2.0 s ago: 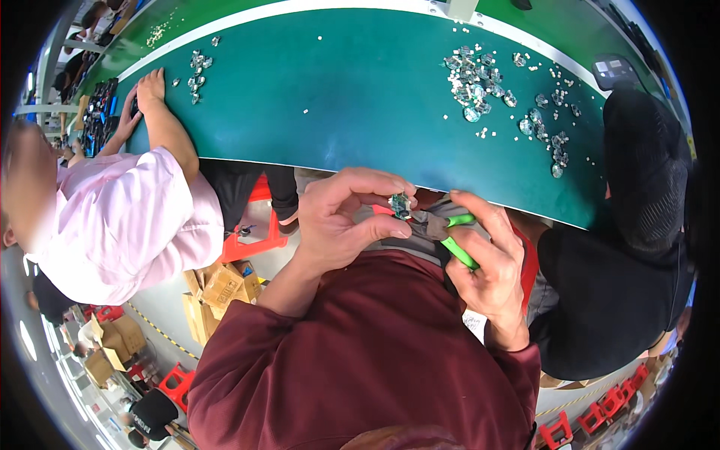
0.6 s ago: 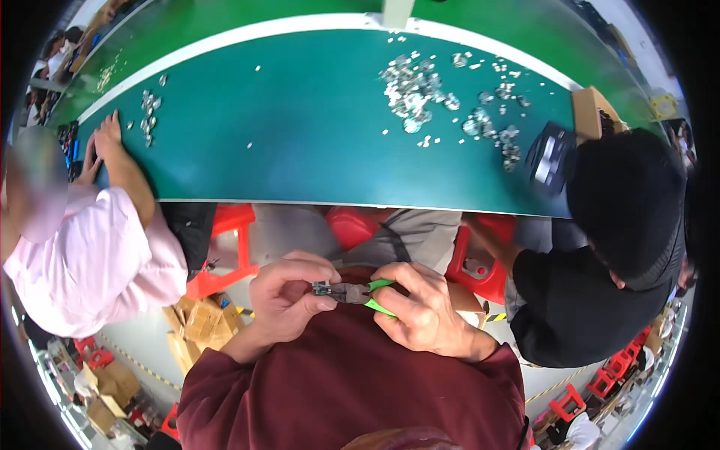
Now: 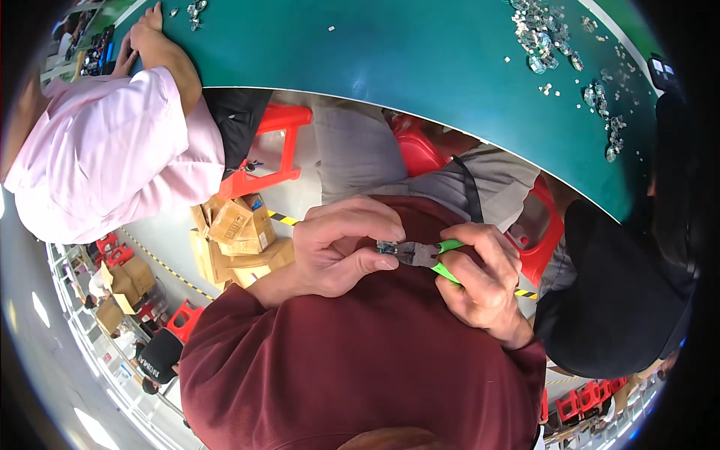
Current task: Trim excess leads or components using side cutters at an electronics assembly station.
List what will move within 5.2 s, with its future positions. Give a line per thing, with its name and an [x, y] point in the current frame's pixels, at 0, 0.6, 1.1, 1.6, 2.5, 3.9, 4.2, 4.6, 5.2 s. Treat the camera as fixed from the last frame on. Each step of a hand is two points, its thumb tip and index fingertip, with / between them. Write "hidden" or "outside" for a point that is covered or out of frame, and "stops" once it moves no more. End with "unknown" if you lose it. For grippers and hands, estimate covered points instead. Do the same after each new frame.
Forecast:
green-handled side cutters: [431, 255] [430, 258] [426, 259] [467, 277] [545, 76] [521, 158] [514, 153] [520, 140] [529, 137]
small round circuit board: [387, 247] [385, 249] [379, 253] [384, 228] [393, 179] [422, 141] [449, 158] [456, 152] [465, 143]
left hand: [396, 269]/[396, 233] [400, 279]/[399, 235] [392, 272]/[389, 236] [379, 246]/[383, 223] [407, 198]/[398, 161] [427, 170]/[423, 124] [457, 178]/[450, 138] [466, 172]/[457, 132] [473, 160]/[469, 124]
right hand: [442, 271]/[446, 256] [442, 273]/[444, 260] [440, 273]/[441, 257] [459, 269]/[470, 264] [546, 108]/[545, 74] [491, 194]/[485, 164] [474, 205]/[471, 159] [472, 194]/[474, 154] [476, 181]/[482, 151]

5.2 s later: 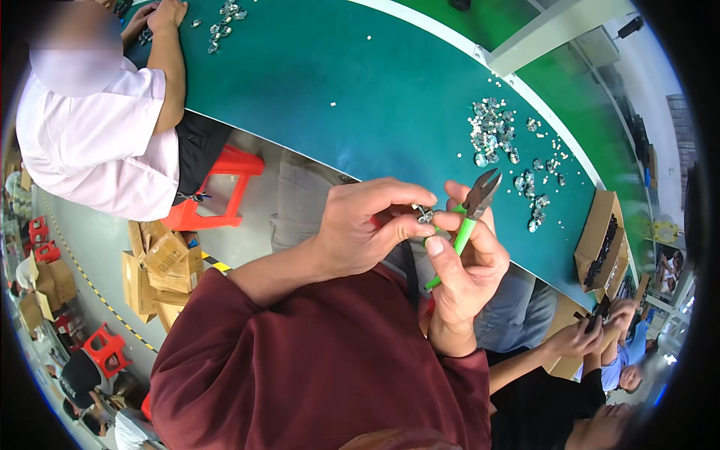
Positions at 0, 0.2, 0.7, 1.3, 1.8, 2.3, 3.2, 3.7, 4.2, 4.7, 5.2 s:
green-handled side cutters: [470, 211] [473, 207] [473, 199] [473, 202] [470, 190] [471, 192] [474, 191] [469, 197] [527, 217] stops
small round circuit board: [424, 214] [426, 214] [427, 216] [430, 223] [420, 200] [397, 171] [329, 65] [274, 26] [271, 28] stops
left hand: [428, 226]/[430, 200] [431, 224]/[432, 199] [429, 220]/[428, 201] [431, 227]/[431, 208] [426, 212]/[427, 187] [380, 168]/[418, 159] [325, 63]/[338, 55] [279, 31]/[275, 22] [471, 156]/[482, 123] [474, 161]/[490, 140] [464, 162]/[469, 151]
right hand: [429, 240]/[437, 219] [427, 241]/[438, 218] [428, 235]/[438, 217] [432, 241]/[440, 225] [426, 230]/[439, 206] [428, 228]/[440, 206] [446, 205]/[452, 194] [453, 201]/[462, 193] [504, 215]/[512, 204] stops

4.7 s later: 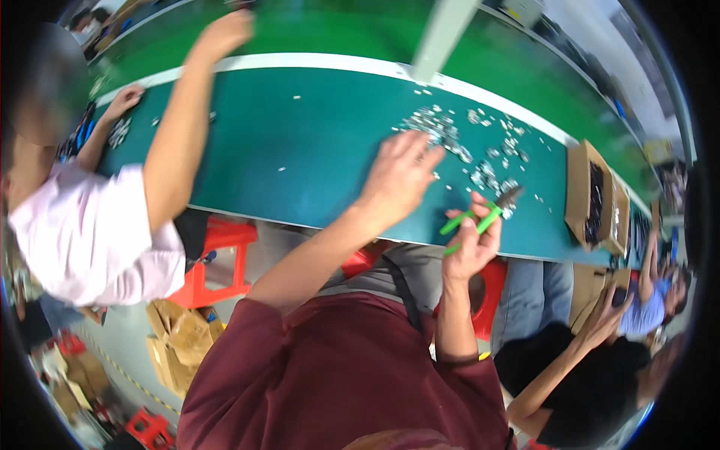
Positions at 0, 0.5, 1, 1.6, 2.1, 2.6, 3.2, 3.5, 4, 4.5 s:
green-handled side cutters: [496, 208] [495, 210] [455, 197] [404, 181] [399, 192] [361, 219] [315, 229] [329, 232] [319, 221] [340, 211]
small round circuit board: hidden [422, 174] [407, 198] [376, 203] [352, 220] [325, 239] [286, 256] [261, 239] [69, 380] [69, 372]
left hand: [430, 177]/[438, 152] [422, 181]/[422, 169] [397, 195]/[397, 195] [370, 220]/[368, 201] [370, 243]/[368, 218] [322, 252]/[317, 224] [281, 273]/[280, 233] [262, 255]/[254, 228] [80, 395]/[65, 370] [74, 393]/[59, 368]
right hand: [468, 218]/[476, 206] [467, 221]/[475, 208] [427, 219]/[432, 204] [387, 200]/[388, 196] [380, 210]/[381, 200] [336, 252]/[339, 227] [300, 261]/[298, 246] [316, 255]/[304, 238] [329, 257]/[308, 220] [362, 247]/[334, 229]

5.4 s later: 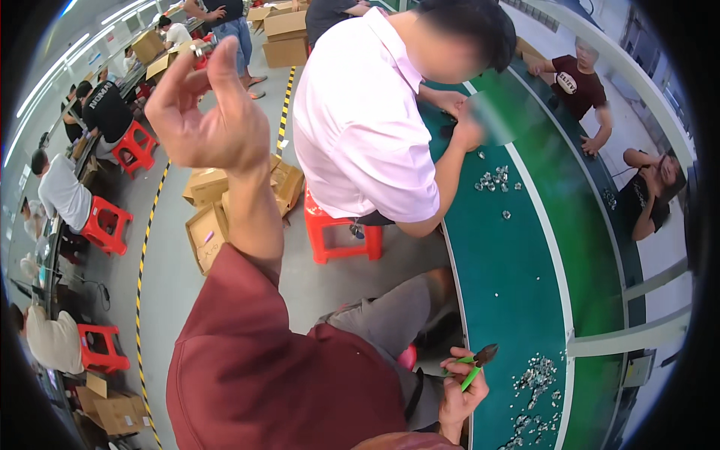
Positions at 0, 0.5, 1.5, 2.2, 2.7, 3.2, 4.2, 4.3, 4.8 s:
green-handled side cutters: [476, 363] [470, 365] [462, 367] [465, 375] [451, 364] [449, 366] [395, 390] stops
small round circuit board: [204, 47] [184, 32] [244, 81] [466, 331] [455, 329] [455, 335] [397, 361] [391, 362] [391, 362]
left hand: [222, 45]/[181, 59] [206, 26]/[166, 44] [209, 100]/[250, 71] [461, 336]/[468, 324] [445, 340]/[456, 316] [446, 344]/[459, 322] [393, 372]/[408, 361] [388, 371]/[402, 360] [388, 370]/[402, 359]
right hand: [448, 382]/[450, 369] [444, 385]/[443, 370] [436, 387]/[437, 369] [435, 385]/[444, 371] [444, 387]/[452, 366] [445, 388]/[453, 369] [397, 406]/[406, 393] stops

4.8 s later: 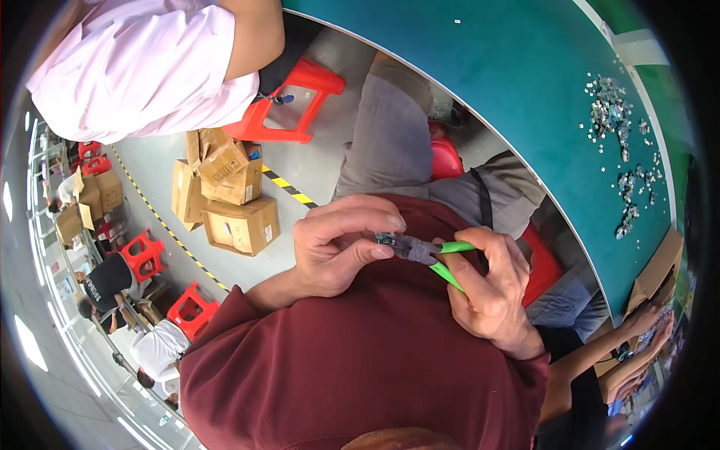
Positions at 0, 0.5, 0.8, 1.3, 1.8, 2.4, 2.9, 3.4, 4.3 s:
green-handled side cutters: [431, 253] [432, 252] [429, 252] [485, 250] [570, 106] [610, 156] [579, 182] [580, 160] [587, 143]
small round circuit board: [385, 238] [386, 238] [382, 239] [368, 213] [382, 191] [445, 61] hidden hidden hidden
left hand: [391, 251]/[395, 224] [395, 251]/[398, 223] [391, 253]/[391, 225] [373, 235]/[376, 204] [379, 210]/[383, 178] [427, 84]/[417, 61] outside outside outside
right hand: [456, 271]/[444, 245] [456, 265]/[447, 243] [453, 266]/[443, 242] [481, 260]/[483, 241] [573, 150]/[572, 112] [599, 174]/[611, 147] [575, 195]/[588, 185] [574, 186]/[589, 175] [578, 165]/[584, 155]

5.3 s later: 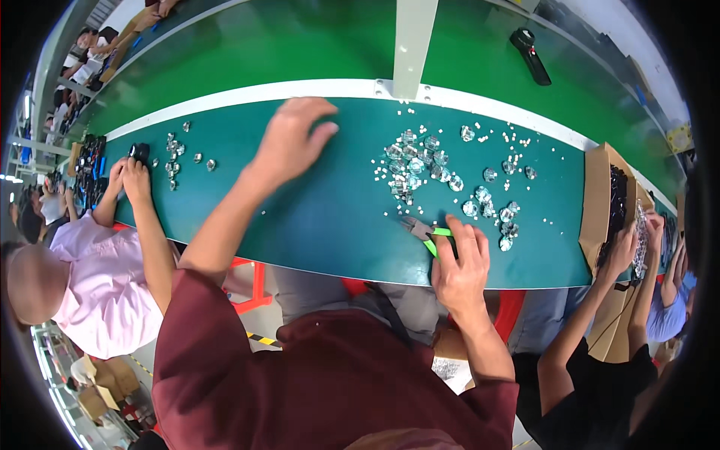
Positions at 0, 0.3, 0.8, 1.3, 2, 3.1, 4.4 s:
green-handled side cutters: [428, 233] [428, 232] [455, 240] [367, 252] [330, 290] [336, 289] [326, 299]
small round circuit board: [393, 152] [394, 156] [365, 190] [339, 286] [306, 292] [310, 295] [295, 297]
left hand: [330, 128]/[332, 106] [392, 168]/[396, 146] [361, 197]/[358, 182] [330, 298]/[326, 277] [301, 304]/[305, 284] [303, 316]/[306, 282] [303, 308]/[290, 275]
right hand: [441, 248]/[441, 235] [440, 248]/[441, 233] [443, 253]/[444, 235] [345, 286]/[341, 273] [326, 310]/[335, 298] [325, 317]/[333, 303] [328, 316]/[334, 310]

